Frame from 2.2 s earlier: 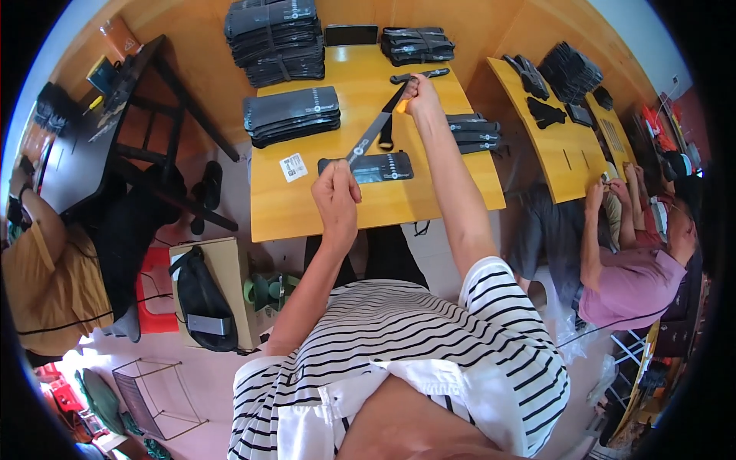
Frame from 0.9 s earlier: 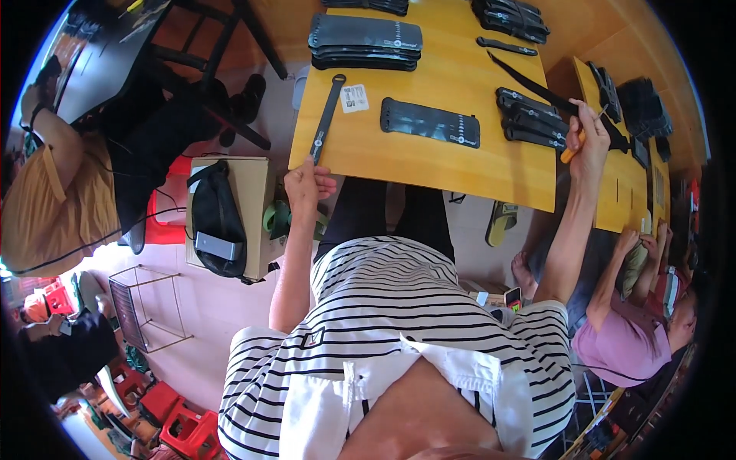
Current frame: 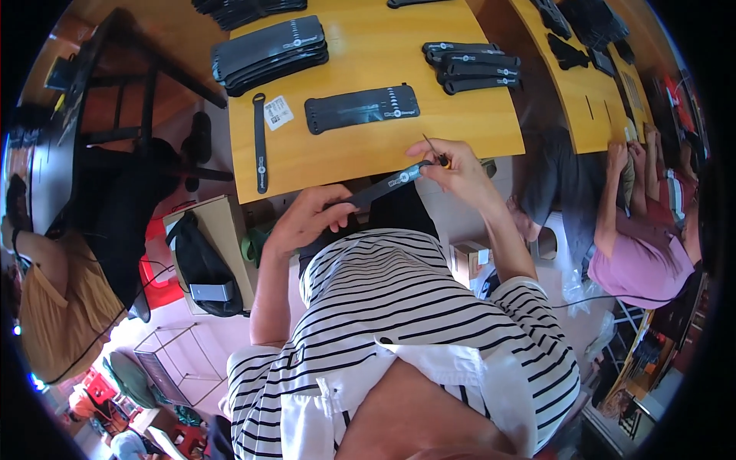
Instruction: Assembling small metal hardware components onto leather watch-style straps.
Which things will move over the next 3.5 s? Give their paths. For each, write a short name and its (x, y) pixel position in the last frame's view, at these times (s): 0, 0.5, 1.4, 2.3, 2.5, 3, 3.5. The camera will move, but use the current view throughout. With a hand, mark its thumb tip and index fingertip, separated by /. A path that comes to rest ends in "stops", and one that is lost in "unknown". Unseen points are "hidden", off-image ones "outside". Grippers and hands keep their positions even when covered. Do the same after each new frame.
dark gray strap with white logo: (383, 187) (361, 133) (365, 124) stops
yellow-handled awl tool: (438, 158) (435, 117) (434, 112) (434, 111) (433, 110) (435, 107) (450, 129)
left hand: (351, 205)/(352, 210) (317, 140)/(318, 138) (318, 127)/(314, 128) (319, 127)/(313, 131) (319, 126)/(312, 131) (316, 125)/(304, 129) (262, 144)/(252, 140)
right hand: (425, 171)/(413, 157) (417, 126)/(414, 120) (415, 116)/(415, 111) (416, 115)/(416, 111) (415, 114)/(417, 110) (416, 113)/(420, 110) (435, 125)/(434, 125)

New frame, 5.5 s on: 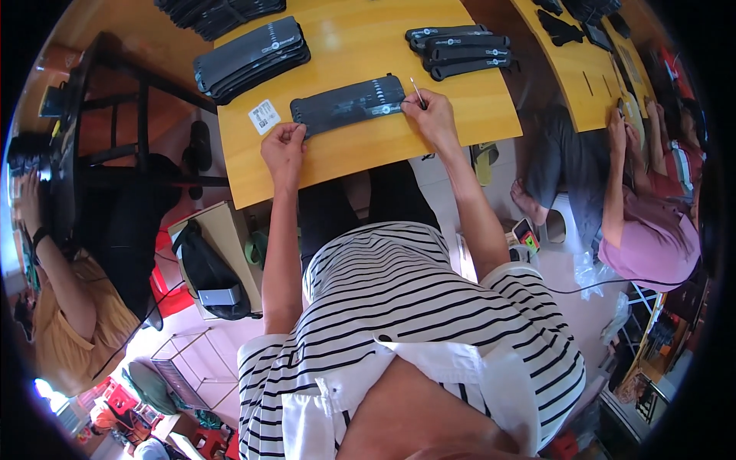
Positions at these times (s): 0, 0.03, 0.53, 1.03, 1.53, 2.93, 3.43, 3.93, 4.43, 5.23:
fanned stack of dark gray straps: (348, 102) (348, 102) (348, 102) (348, 102) (348, 102) (348, 102) (352, 106) (357, 109) (292, 111) (328, 141)
yellow-handled awl tool: (422, 101) (422, 102) (420, 100) (421, 101) (421, 97) (423, 83) (435, 95) stops
left hand: (302, 125)/(302, 127) (303, 125)/(302, 127) (304, 126)/(302, 129) (303, 127)/(299, 131) (302, 126)/(295, 131) (304, 91)/(297, 104) (304, 93)/(300, 105) (333, 92)/(323, 111) (212, 134)/(219, 148) (260, 135)/(278, 133)
right hand: (405, 105)/(407, 106) (405, 105)/(408, 105) (404, 105)/(408, 105) (404, 107)/(408, 105) (403, 106)/(411, 105) (422, 97)/(424, 81) (420, 98)/(425, 80) (418, 97)/(424, 79) (418, 92)/(418, 77) (390, 77)/(375, 97)

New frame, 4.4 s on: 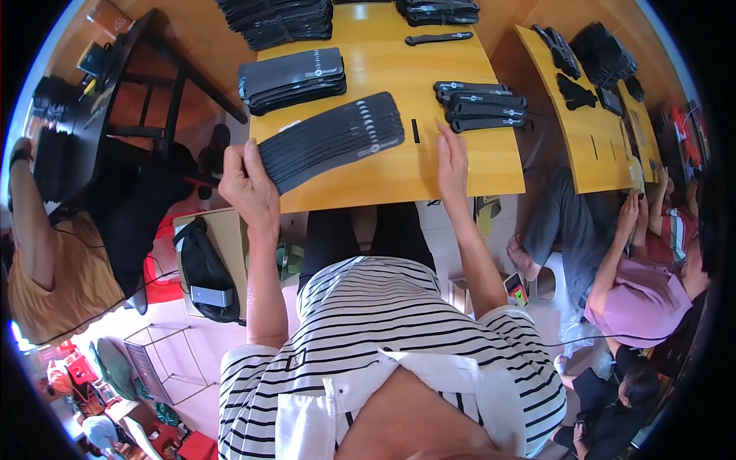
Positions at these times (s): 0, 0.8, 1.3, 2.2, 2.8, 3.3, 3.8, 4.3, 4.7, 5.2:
fanned stack of dark gray straps: (328, 139) (349, 172) (376, 139) (333, 165) (290, 63) stops
left hand: (250, 142)/(253, 156) (289, 153)/(306, 155) (285, 163)/(308, 178) (279, 157)/(279, 147) (242, 70)/(239, 74) (247, 79)/(240, 83) (234, 82)/(227, 85) (266, 177)/(263, 172) (218, 408)/(176, 307) (372, 431)/(377, 410)
right hand: (436, 140)/(438, 127) (415, 124)/(398, 140) (433, 133)/(434, 142) (380, 163)/(376, 155) (330, 47)/(336, 42) (329, 55)/(338, 46) (346, 51)/(354, 39) (394, 170)/(395, 158) stops

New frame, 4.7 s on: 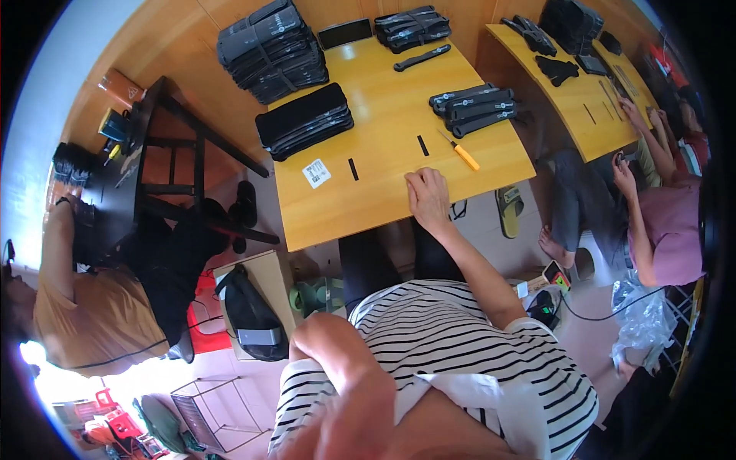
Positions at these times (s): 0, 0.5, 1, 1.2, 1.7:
left hand: (277, 366)/(244, 259) (435, 398)/(436, 369) (330, 214)/(319, 198) (333, 214)/(319, 202) (342, 225)/(332, 215)
right hand: (414, 184)/(413, 176) (415, 181)/(413, 174) (413, 172)/(410, 164) (394, 104)/(389, 97) (356, 33)/(350, 23)

